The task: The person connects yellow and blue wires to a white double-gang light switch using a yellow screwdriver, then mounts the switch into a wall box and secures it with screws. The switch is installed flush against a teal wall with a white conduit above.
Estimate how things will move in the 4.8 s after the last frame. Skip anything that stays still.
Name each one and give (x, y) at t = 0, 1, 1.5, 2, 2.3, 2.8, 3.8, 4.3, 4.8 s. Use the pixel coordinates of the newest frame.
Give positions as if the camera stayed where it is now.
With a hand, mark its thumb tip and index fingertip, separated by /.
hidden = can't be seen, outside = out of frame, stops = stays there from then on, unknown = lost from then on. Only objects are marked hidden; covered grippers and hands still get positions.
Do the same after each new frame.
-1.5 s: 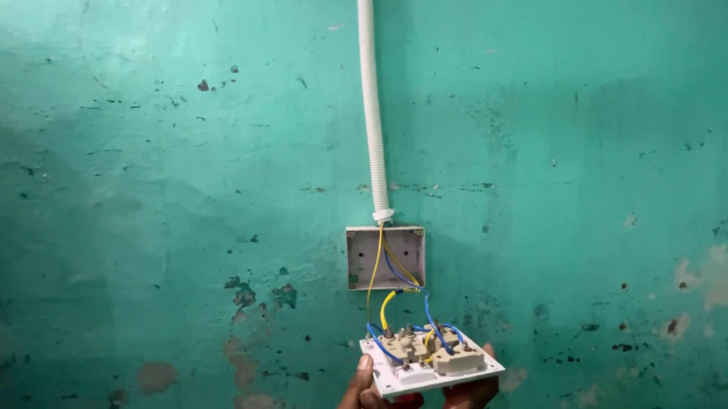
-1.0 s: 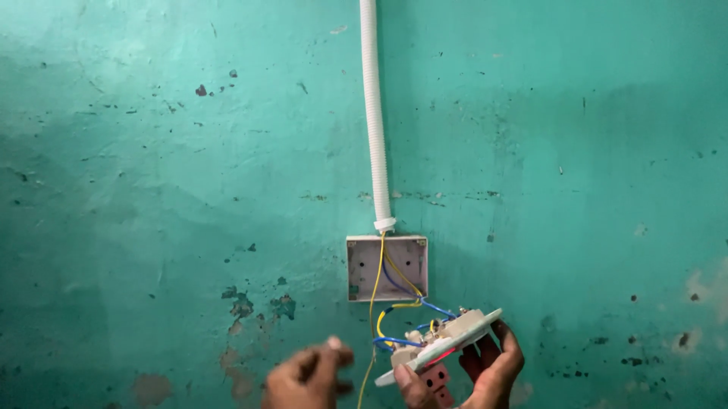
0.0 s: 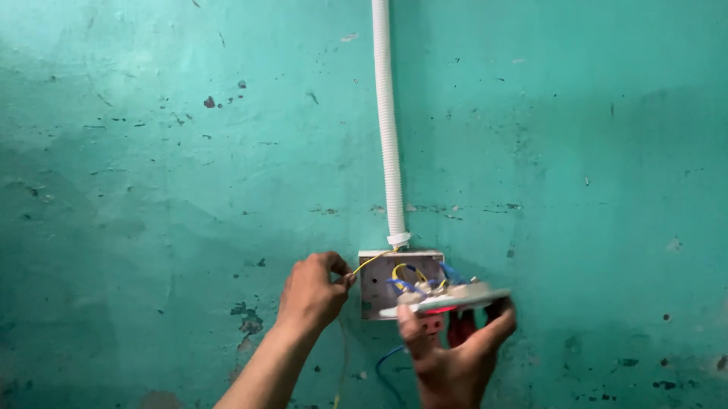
white switch plate with red indicator: (444, 302) (414, 315) (434, 324) (429, 328) (411, 323) (412, 307) (436, 301) (409, 289) (407, 291)
long yellow wire: (346, 279) (347, 285) (349, 284) (349, 286) (349, 285) (352, 286) (330, 313) (332, 323) (339, 311)
left hand: (350, 279)/(344, 275) (346, 285)/(343, 285) (351, 284)/(343, 283) (351, 285)/(344, 286) (353, 284)/(345, 286) (353, 284)/(347, 286) (340, 268)/(343, 289) (340, 269)/(342, 285) (351, 265)/(340, 284)
right hand: (406, 310)/(493, 291) (487, 298)/(469, 276) (388, 358)/(481, 288) (378, 338)/(476, 318) (366, 319)/(468, 296) (363, 295)/(460, 270) (387, 281)/(482, 286) (361, 278)/(456, 268) (355, 274)/(445, 267)

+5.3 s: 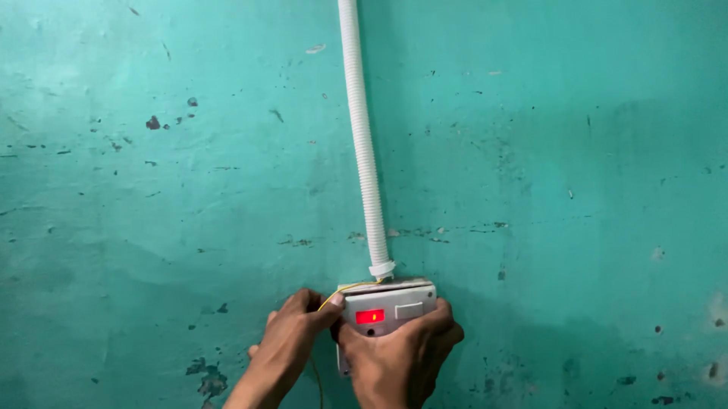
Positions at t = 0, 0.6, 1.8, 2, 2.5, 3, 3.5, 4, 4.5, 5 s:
white switch plate with red indicator: (388, 328) (401, 332) (391, 332) (391, 332) (389, 330) (392, 327) (396, 333) (398, 334) (391, 343) (392, 336)
long yellow wire: (316, 341) (303, 344) (314, 375) (317, 376) (319, 384) outside stops
left hand: (337, 296)/(325, 311) (300, 287)/(320, 321) (320, 293)/(325, 318) (338, 308)/(326, 319) (337, 308)/(327, 318) (432, 342)/(411, 319) (417, 327)/(419, 303) (365, 367)/(389, 317) outside/(387, 306) (387, 390)/(381, 292)
right hand: (340, 316)/(431, 297) (346, 312)/(445, 308) (337, 320)/(438, 305) (337, 319)/(438, 306) (340, 317)/(439, 303) (360, 321)/(431, 295) (362, 328)/(433, 308) (379, 326)/(440, 311) (387, 332)/(450, 306) (404, 324)/(452, 308)

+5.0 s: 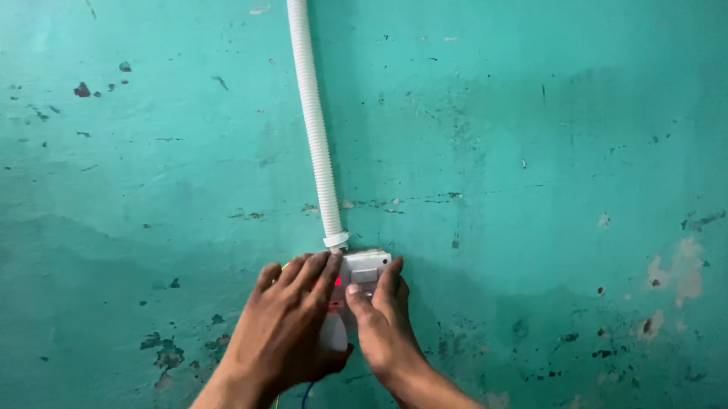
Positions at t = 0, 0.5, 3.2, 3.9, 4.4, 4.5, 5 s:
left hand: (339, 343)/(332, 252) (336, 348)/(327, 251) (332, 349)/(322, 267) (332, 350)/(324, 271) (338, 346)/(331, 269) (339, 345)/(332, 268) (337, 348)/(332, 263)
right hand: (355, 282)/(404, 267) (365, 316)/(397, 255) (429, 306)/(427, 288) (379, 267)/(381, 262) (383, 278)/(384, 275) (386, 280)/(388, 278) (382, 270)/(385, 268)

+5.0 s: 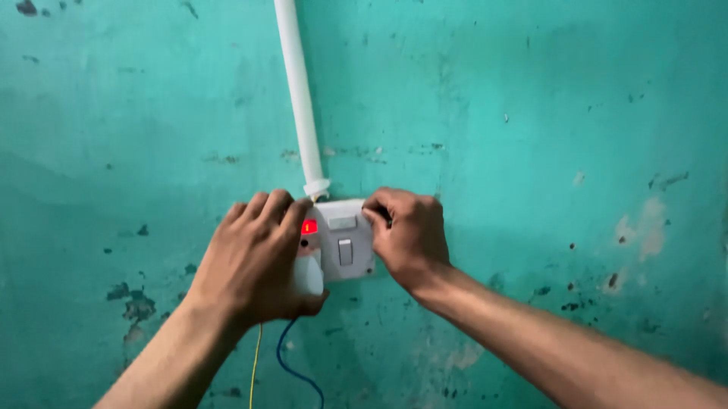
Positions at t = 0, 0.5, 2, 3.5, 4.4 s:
left hand: (312, 289)/(308, 197) (301, 291)/(302, 206) (297, 288)/(296, 191) (299, 299)/(297, 197) (299, 297)/(300, 199)

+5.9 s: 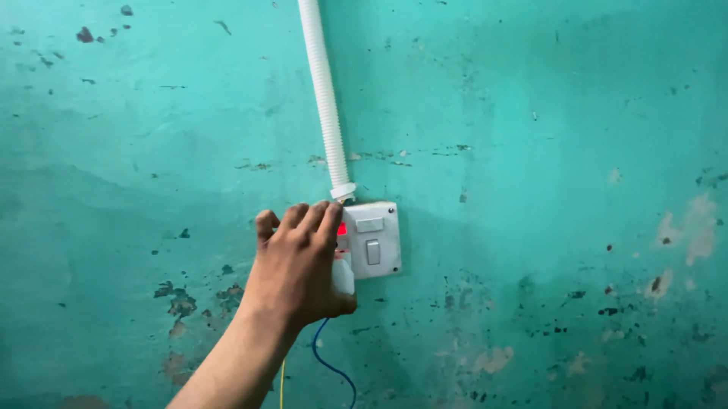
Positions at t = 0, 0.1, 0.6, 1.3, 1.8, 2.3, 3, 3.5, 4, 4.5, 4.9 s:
yellow screwdriver: hidden (482, 396) (421, 214) (426, 207) (416, 208) (414, 216) (415, 215) (417, 208) (411, 215) (413, 212) (408, 210)
right hand: (503, 408)/(508, 403) (487, 374)/(492, 367) (418, 224)/(421, 207) (420, 214)/(428, 204) (405, 215)/(422, 211) (407, 229)/(434, 224) (409, 229)/(437, 230) (415, 217)/(437, 209) (401, 229)/(423, 217) (408, 224)/(428, 211) (402, 223)/(422, 212)

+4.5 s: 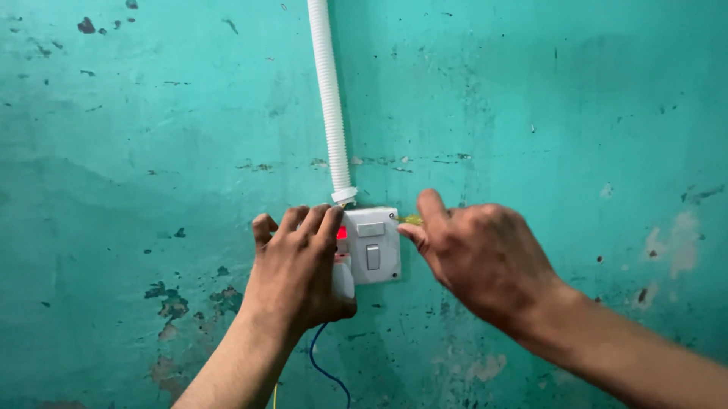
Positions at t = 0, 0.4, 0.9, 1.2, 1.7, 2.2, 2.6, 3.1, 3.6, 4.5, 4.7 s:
left hand: (333, 299)/(336, 212) (333, 298)/(336, 212) (352, 313)/(336, 205) (347, 306)/(337, 204) (347, 305)/(336, 204) (342, 306)/(336, 205) stops
right hand: (411, 233)/(431, 221) (406, 232)/(426, 221) (411, 230)/(423, 222) (418, 231)/(430, 214) (414, 230)/(431, 220) (416, 235)/(425, 209) (407, 236)/(429, 232) (405, 224)/(427, 218) (394, 234)/(414, 217) (408, 235)/(425, 223) (410, 230)/(428, 207)

